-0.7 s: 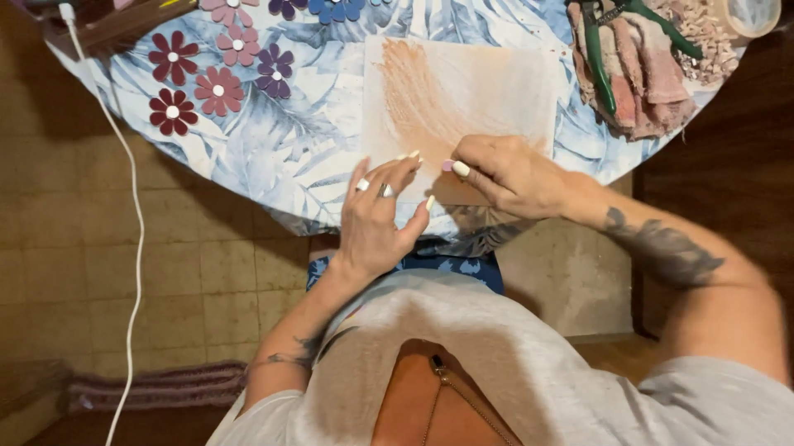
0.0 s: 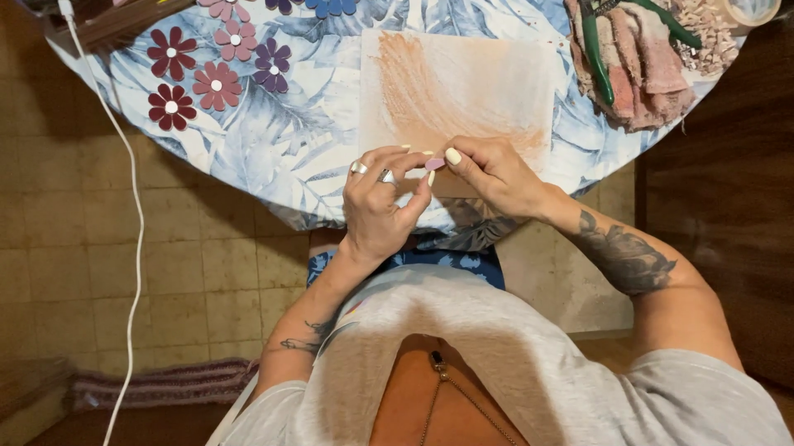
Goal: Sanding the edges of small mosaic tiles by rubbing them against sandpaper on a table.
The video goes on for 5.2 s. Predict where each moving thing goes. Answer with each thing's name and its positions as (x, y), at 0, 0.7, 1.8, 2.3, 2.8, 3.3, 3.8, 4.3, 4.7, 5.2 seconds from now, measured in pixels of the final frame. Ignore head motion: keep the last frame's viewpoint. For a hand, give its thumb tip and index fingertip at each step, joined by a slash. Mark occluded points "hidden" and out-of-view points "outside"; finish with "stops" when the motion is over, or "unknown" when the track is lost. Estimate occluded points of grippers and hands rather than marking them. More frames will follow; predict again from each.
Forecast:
left hand: (426, 175)/(428, 160) (428, 178)/(429, 162) (417, 196)/(409, 166) (432, 173)/(439, 143) (438, 173)/(444, 149) (439, 173)/(440, 155) (419, 186)/(415, 165) (413, 198)/(406, 182) (439, 171)/(451, 138) (446, 171)/(443, 165)
right hand: (447, 153)/(451, 175) (439, 160)/(445, 178) (483, 156)/(490, 150) (449, 153)/(439, 169) (452, 157)/(442, 172) (449, 160)/(436, 168) (427, 150)/(429, 154) (466, 192)/(466, 184) (449, 166)/(454, 178) (456, 159)/(459, 172)

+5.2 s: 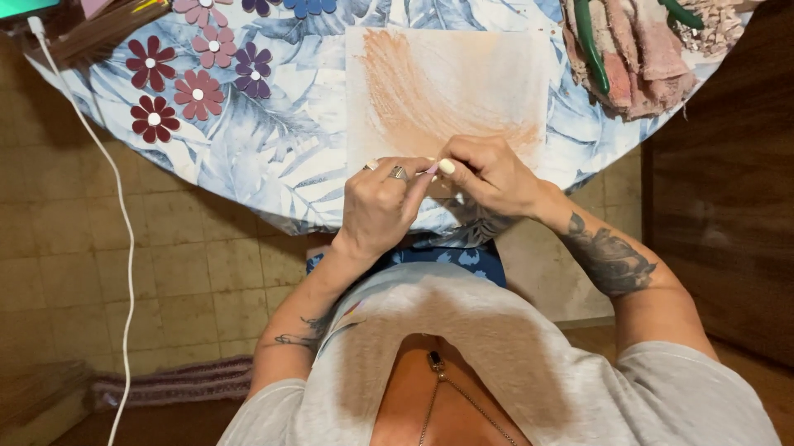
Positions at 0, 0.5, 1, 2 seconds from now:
left hand: (433, 175)/(430, 169) (432, 226)/(425, 196) (429, 236)/(422, 202) (423, 179)/(427, 155)
right hand: (440, 164)/(445, 176) (439, 162)/(448, 157) (480, 175)/(482, 172) (436, 158)/(433, 180)

